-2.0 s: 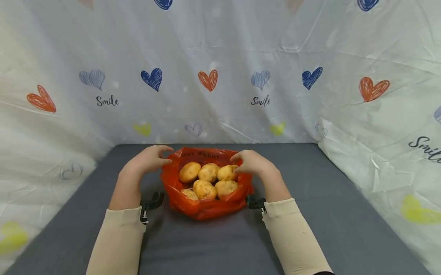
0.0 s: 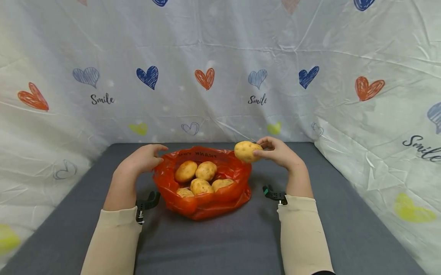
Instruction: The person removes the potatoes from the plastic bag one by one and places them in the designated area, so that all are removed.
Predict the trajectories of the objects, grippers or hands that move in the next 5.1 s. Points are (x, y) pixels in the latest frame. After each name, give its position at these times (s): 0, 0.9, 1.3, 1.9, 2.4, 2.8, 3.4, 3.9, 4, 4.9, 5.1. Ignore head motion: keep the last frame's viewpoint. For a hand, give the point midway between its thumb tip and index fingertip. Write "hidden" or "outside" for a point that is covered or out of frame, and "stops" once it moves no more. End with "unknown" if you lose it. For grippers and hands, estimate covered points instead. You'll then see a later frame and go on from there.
yellow potato: (247, 151) (266, 161) (261, 165) stops
yellow potato: (223, 185) (223, 185) (223, 185) (223, 185) (223, 185) (223, 185) (221, 184) (218, 168) (222, 163) (273, 152) (280, 155)
right hand: (254, 150) (270, 156) (265, 160) (266, 154) (238, 150) (224, 178) (225, 183) (221, 164) (225, 159) (278, 146) (285, 149)

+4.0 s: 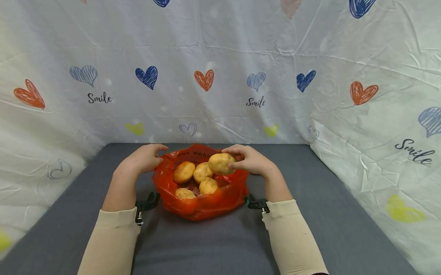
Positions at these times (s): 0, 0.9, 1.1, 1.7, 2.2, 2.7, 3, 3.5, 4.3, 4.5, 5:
yellow potato: (222, 163) (272, 153) (279, 156) (282, 164) (281, 166) (283, 162) stops
yellow potato: (208, 186) (208, 186) (208, 186) (208, 186) (208, 186) (208, 186) (208, 186) (208, 186) (214, 184) (216, 178) (232, 161)
right hand: (223, 159) (276, 147) (283, 151) (287, 159) (286, 161) (277, 144) (249, 146) (219, 178) (217, 184) (217, 177) (232, 159)

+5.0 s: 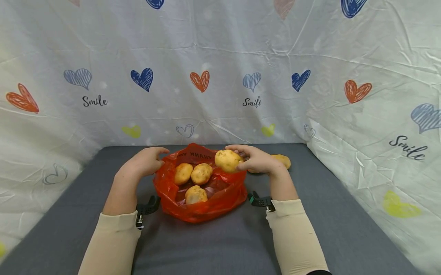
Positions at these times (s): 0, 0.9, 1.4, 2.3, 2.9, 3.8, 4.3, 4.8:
yellow potato: (228, 160) (259, 176) stops
yellow potato with a gray patch: (196, 196) (196, 196) (196, 196) (196, 196) (196, 196) (195, 196) (195, 193) (214, 169)
right hand: (229, 159) (262, 174) (265, 179) (265, 170) (235, 158) (201, 199) (199, 191) (222, 169)

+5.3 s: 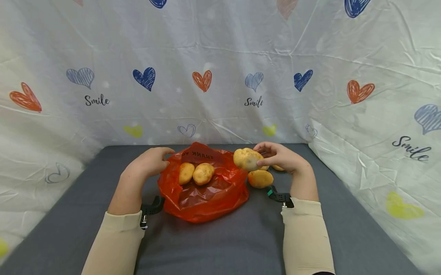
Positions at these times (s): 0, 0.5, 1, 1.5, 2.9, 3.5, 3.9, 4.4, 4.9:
yellow potato with a gray patch: (248, 159) (272, 161) (283, 165) (284, 172) (287, 175) stops
yellow potato: (203, 173) (203, 173) (203, 173) (203, 173) (203, 173) (203, 174) (201, 180) (210, 178) (243, 177)
right hand: (254, 158) (278, 158) (289, 163) (290, 169) (236, 153) (207, 171) (207, 179) (211, 175) (247, 173)

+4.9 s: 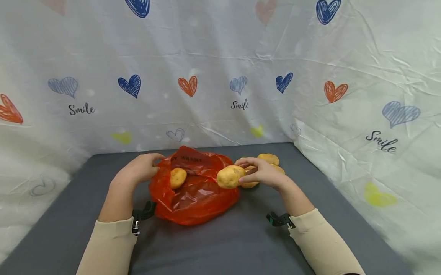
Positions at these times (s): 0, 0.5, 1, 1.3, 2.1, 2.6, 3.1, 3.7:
yellow potato: (231, 176) (258, 189) (256, 193) (255, 192) (251, 195) stops
yellow potato: (178, 178) (178, 178) (178, 178) (178, 178) (178, 178) (178, 180) (183, 185) (248, 167)
right hand: (235, 173) (262, 185) (260, 190) (261, 188) (206, 173) (176, 184) (184, 187) (246, 167)

